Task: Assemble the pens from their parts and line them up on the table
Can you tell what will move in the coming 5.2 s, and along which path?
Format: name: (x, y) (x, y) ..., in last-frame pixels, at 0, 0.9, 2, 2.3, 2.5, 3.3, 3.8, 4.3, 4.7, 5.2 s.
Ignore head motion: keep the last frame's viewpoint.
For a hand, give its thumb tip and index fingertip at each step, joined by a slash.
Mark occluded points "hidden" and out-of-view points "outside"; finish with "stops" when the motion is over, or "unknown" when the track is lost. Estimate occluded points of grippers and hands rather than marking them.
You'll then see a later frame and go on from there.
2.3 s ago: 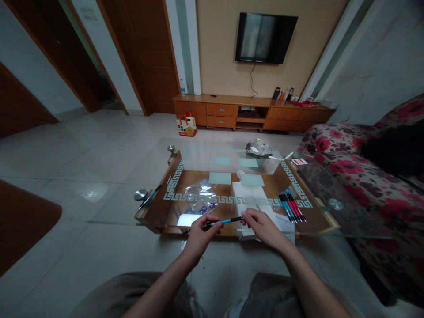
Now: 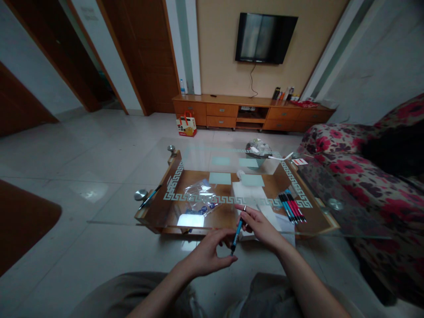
blue pen with black grip: (238, 231) (240, 226) (299, 203) (300, 204) (300, 205) stops
blue pen barrel: (150, 196) (150, 196) (150, 196) (150, 196) (158, 194) (184, 188) (215, 219) stops
black rubber grip sleeve: hidden hidden hidden hidden hidden (189, 184) (223, 220) stops
left hand: (235, 261)/(238, 233) (237, 260)/(237, 228) (224, 236)/(226, 226) (191, 205)/(192, 201) (166, 196)/(165, 190) (175, 199)/(182, 191) (214, 222)/(218, 219) (216, 223)/(214, 224) stops
right hand: (241, 212)/(234, 206) (241, 221)/(236, 206) (301, 207)/(298, 203) unknown

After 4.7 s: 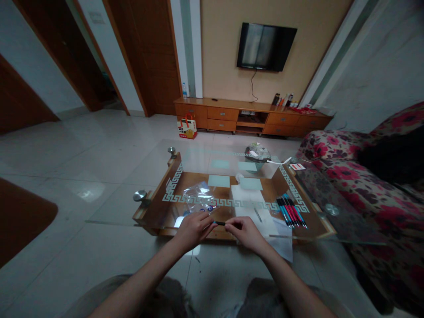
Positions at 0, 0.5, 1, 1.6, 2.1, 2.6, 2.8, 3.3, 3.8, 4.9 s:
small silver pen tip: hidden hidden hidden (228, 221) (236, 214) (236, 211) (235, 210) (232, 208) (232, 207) hidden
left hand: (214, 225)/(212, 226) (214, 225)/(212, 225) (214, 224)/(212, 224) (213, 224)/(219, 218) (211, 222)/(217, 217) (211, 222)/(216, 218) (211, 222)/(216, 217) (210, 222)/(216, 218) (210, 222)/(216, 218) (214, 229)/(220, 226)
right hand: (226, 226)/(225, 230) (229, 219)/(230, 232) (227, 223)/(228, 223) (229, 221)/(229, 222) (239, 215)/(239, 215) (241, 214)/(237, 212) (240, 212)/(235, 211) (235, 212)/(229, 209) (235, 211)/(230, 204) (228, 220)/(226, 234)

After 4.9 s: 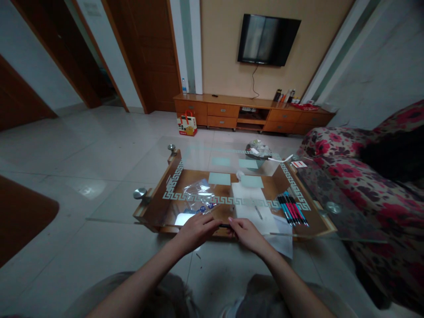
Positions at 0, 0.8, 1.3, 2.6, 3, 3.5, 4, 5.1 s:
black rubber grip sleeve: (225, 225) hidden hidden (231, 224) (232, 214) (242, 205) (239, 205) (237, 207)
black pen front section: hidden hidden hidden hidden (224, 217) (222, 213) (222, 214) (226, 225)
left hand: (215, 228)/(221, 224) (215, 228)/(221, 225) (215, 228)/(219, 225) (215, 229)/(217, 226) (213, 225)/(215, 222) (211, 223)/(213, 219) (211, 223)/(213, 219) (214, 227)/(217, 225)
right hand: (229, 218)/(227, 232) (225, 221)/(225, 238) (225, 223)/(225, 236) (225, 228)/(226, 226) (233, 215)/(232, 212) (242, 208)/(241, 197) (241, 210)/(239, 198) (235, 212)/(231, 219)

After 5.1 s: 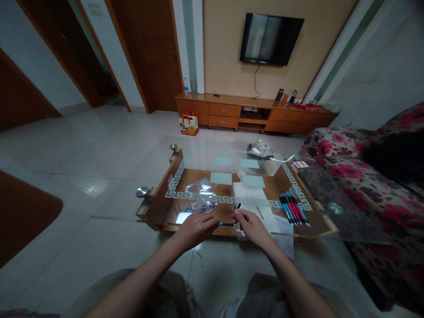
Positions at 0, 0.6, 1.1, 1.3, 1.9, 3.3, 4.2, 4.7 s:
right hand: (237, 211)/(233, 218) (228, 220)/(230, 239) (228, 221)/(230, 236) (228, 222)/(229, 236) (228, 222)/(229, 236) (228, 226)/(227, 231) (227, 226)/(229, 225) (228, 226)/(231, 222)

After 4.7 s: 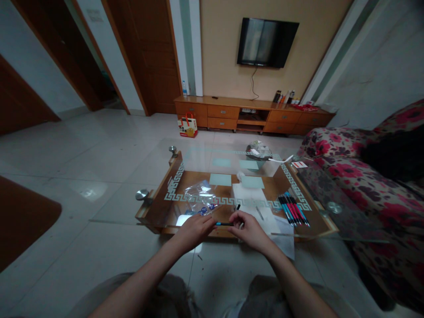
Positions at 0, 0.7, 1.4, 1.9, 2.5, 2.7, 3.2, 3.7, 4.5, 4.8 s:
black pen front section: (227, 223) (227, 222) (226, 218) (231, 214) (250, 202) (248, 207) (244, 206) stops
left hand: (214, 228)/(214, 226) (214, 227)/(218, 221) stops
right hand: (228, 228)/(230, 223) (231, 219)/(232, 223) (232, 218)/(233, 215) (236, 214)/(238, 209) (253, 202)/(254, 200) (250, 208)/(248, 204) (245, 208)/(243, 203) (244, 210)/(241, 203) (249, 208)/(249, 198) (239, 212)/(237, 215)

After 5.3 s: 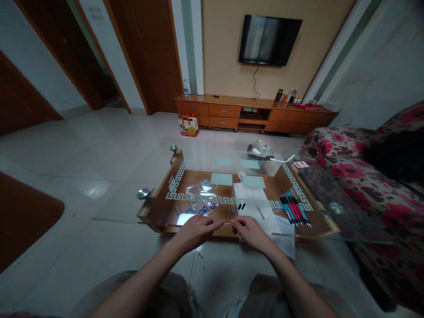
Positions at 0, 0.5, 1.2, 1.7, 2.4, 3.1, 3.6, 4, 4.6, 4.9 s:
thin white ink refill: (227, 223) (227, 223) (227, 223) (226, 221) (226, 222) (229, 222) (229, 222) (235, 217) (239, 213) (238, 213)
right hand: (232, 221)/(234, 232) (233, 223)/(233, 227) (233, 224)/(232, 225) (246, 214)/(244, 215) (246, 216)/(244, 215) (237, 219)/(235, 222) (238, 221)/(237, 225) (251, 217)/(250, 220) stops

